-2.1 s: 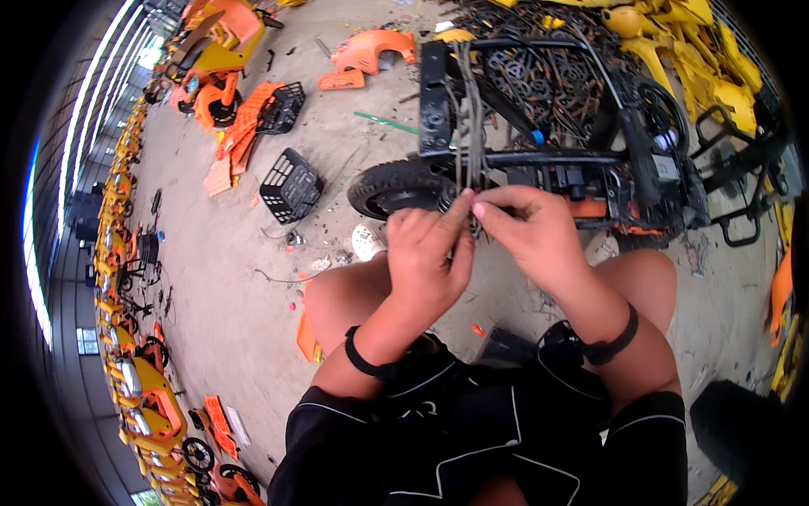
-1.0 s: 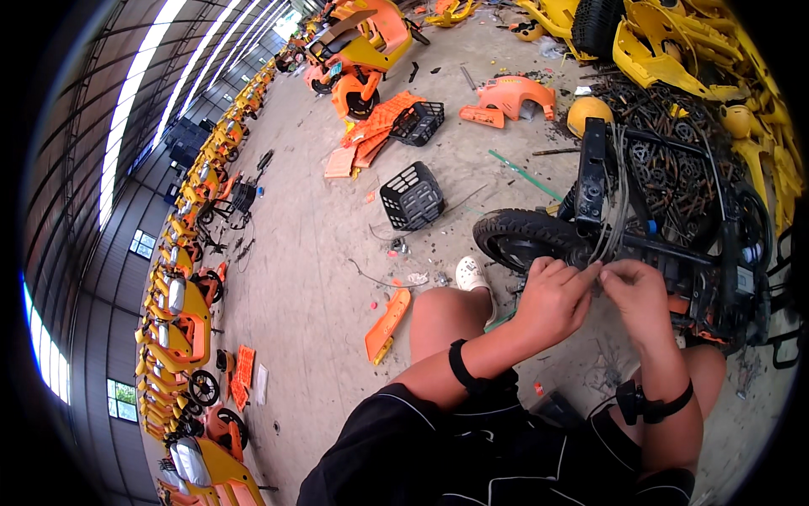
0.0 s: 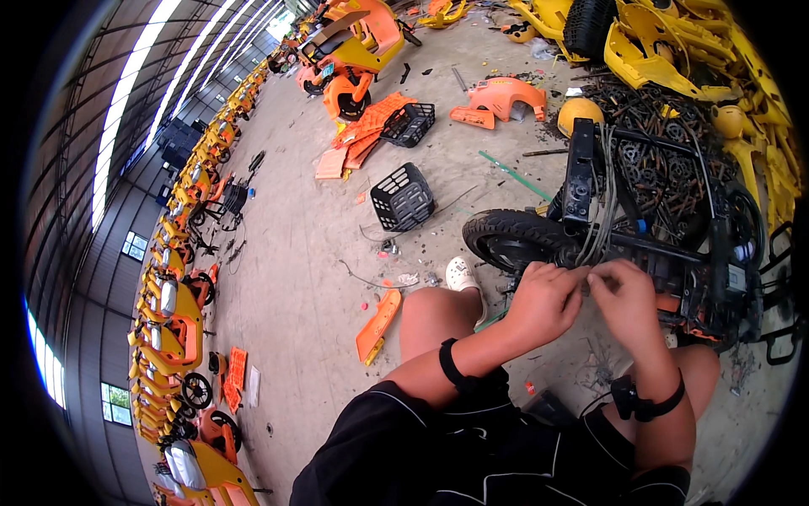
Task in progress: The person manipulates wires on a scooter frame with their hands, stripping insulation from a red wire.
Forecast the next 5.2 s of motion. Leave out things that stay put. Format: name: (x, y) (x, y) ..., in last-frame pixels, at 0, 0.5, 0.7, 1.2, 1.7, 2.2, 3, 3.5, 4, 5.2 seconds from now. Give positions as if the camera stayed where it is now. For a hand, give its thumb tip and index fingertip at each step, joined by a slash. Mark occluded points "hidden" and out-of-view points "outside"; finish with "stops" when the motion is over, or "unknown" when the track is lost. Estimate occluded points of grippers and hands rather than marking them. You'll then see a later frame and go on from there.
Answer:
left hand: (576, 289)/(586, 269) (576, 293)/(586, 276) (571, 288)/(582, 273) (571, 291)/(581, 283) (572, 294)/(583, 292) (571, 292)/(583, 284) (571, 289)/(585, 282) (583, 298)/(599, 294) (587, 308)/(592, 293) (584, 307)/(591, 303)
right hand: (592, 279)/(594, 274) (592, 286)/(596, 283) (590, 283)/(594, 280) (589, 294)/(592, 283) (584, 298)/(589, 292) (590, 300)/(596, 291) (614, 277)/(619, 275) (610, 287)/(601, 277) (601, 292)/(606, 289) (601, 286)/(610, 287)

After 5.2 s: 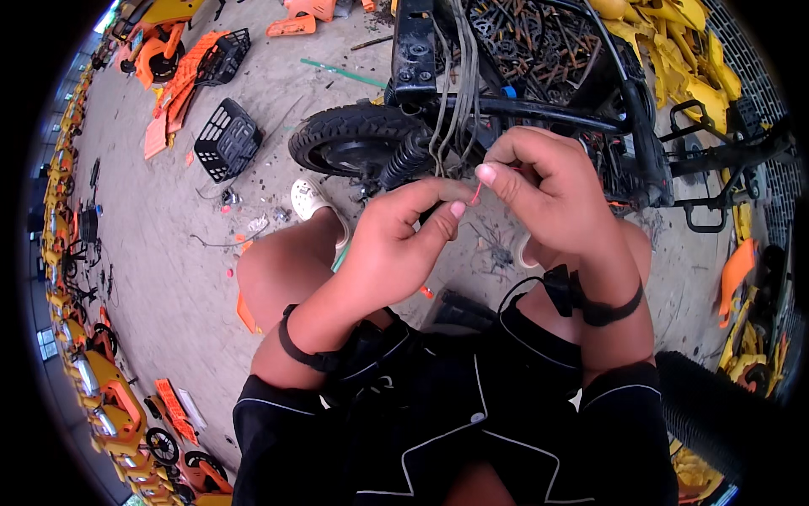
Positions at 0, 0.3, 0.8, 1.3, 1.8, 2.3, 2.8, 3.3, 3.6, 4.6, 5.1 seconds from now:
thin red wire: (477, 194) (472, 197) (458, 173) (461, 166) (459, 167) (467, 183) (474, 195) (477, 179) (479, 177) (484, 172) (485, 170)
left hand: (462, 210)/(470, 200) (461, 206)/(475, 203) (449, 185)/(461, 180) (456, 180)/(462, 168) (457, 191)/(459, 174) (455, 196)/(461, 186) (458, 205)/(469, 195) (457, 203)/(466, 196) (457, 204)/(465, 196) stops
right hand: (481, 178)/(493, 176) (463, 175)/(467, 178) (474, 179)/(472, 159) (471, 177)/(472, 162) (470, 183)/(477, 173) (478, 190)/(478, 180) (481, 197)/(480, 189) (490, 185)/(488, 179) (491, 178)/(490, 173) (489, 171)/(491, 165) (487, 166)/(492, 161)

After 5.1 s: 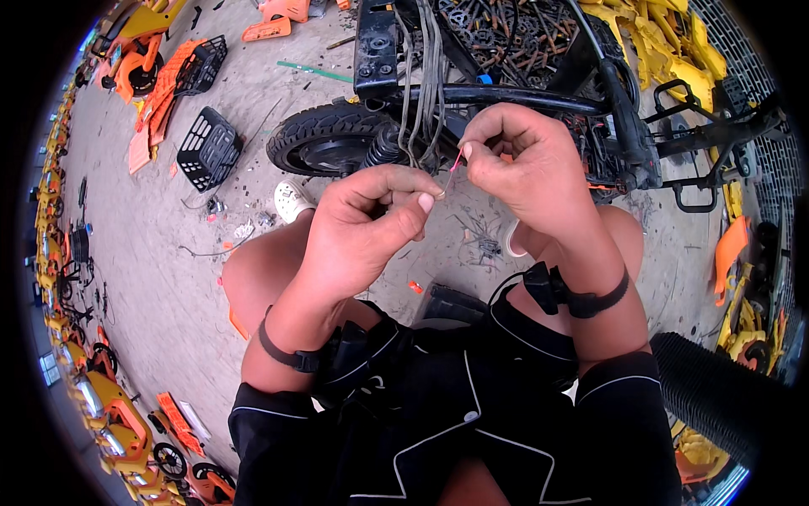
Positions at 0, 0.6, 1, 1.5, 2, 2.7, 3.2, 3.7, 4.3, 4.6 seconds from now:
thin red wire: (456, 162) (458, 161) (456, 162) (466, 155) (446, 182) (443, 166) (435, 162) (441, 147) (423, 148) (422, 149)
left hand: (433, 204)/(436, 195) (432, 206)/(438, 197) (431, 209)/(436, 200) (420, 190)/(427, 174) (447, 213)/(449, 197) (438, 188)/(448, 188) (432, 185)/(437, 179) (424, 176)/(433, 169) (414, 173)/(427, 164) (413, 175)/(426, 165)
right hand: (459, 158)/(464, 152) (460, 152)/(464, 151) (463, 152)/(464, 153) (473, 141)/(468, 140) (447, 167)/(448, 162) (457, 160)/(457, 154) (442, 182)/(434, 151) (443, 178)/(431, 154) (425, 181)/(431, 159) (419, 178)/(435, 166)

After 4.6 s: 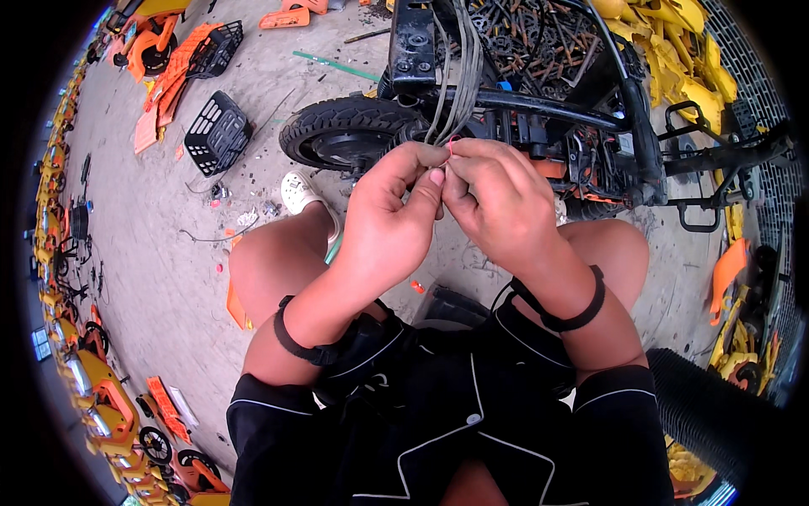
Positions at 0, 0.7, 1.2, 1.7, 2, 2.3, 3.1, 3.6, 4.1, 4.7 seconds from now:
thin red wire: (449, 149) (454, 156) (452, 156) (461, 156) (472, 158) (467, 158) (458, 168) (449, 163) stops
left hand: (437, 174)/(450, 165) (443, 181)/(457, 165) (442, 183)/(458, 165) (459, 180)/(480, 168) (460, 194)/(478, 185) (459, 198)/(469, 189) (454, 186)/(465, 174) (443, 171)/(459, 165) (444, 180)/(457, 170) (442, 184)/(454, 173)
right hand: (443, 178)/(461, 167) (456, 168)/(471, 159) (482, 158)/(496, 152) (473, 142)/(437, 160) (489, 133)/(456, 145) (476, 140)/(459, 142) (463, 144)/(464, 168) (465, 180)/(459, 150) (463, 175)/(457, 152) (457, 182)/(457, 162)

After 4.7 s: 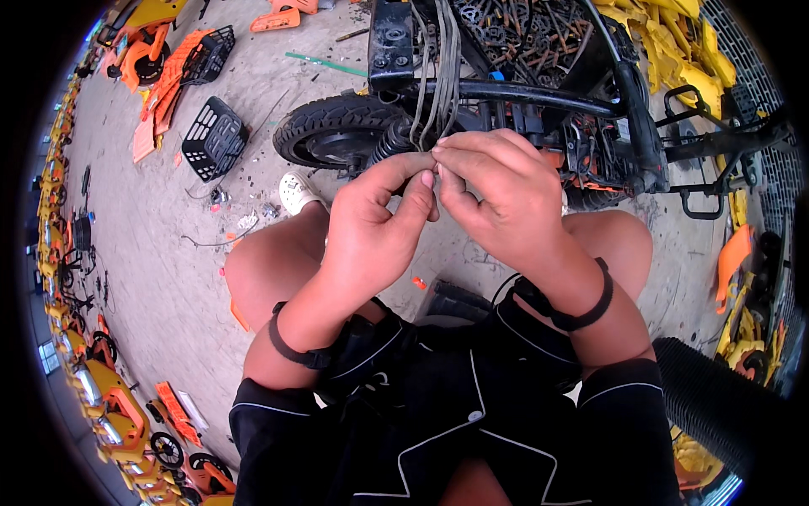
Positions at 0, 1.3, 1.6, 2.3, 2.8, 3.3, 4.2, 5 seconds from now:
thin red wire: (436, 164) (437, 160) (443, 158) (434, 158) (436, 158) (441, 175) (450, 183) (457, 171)
left hand: (430, 180)/(443, 168) (426, 180)/(441, 162) (430, 182)/(442, 159) (427, 189)/(437, 168) (426, 192)/(435, 170) (424, 194)/(438, 176) (433, 207)/(456, 192) (439, 194)/(463, 180)
right hand: (445, 177)/(444, 156) (446, 165)/(440, 154) (442, 175)/(441, 148) (457, 180)/(447, 157) (458, 195)/(450, 164) (456, 186)/(464, 176) (493, 151)/(491, 147) (461, 181)/(453, 164)

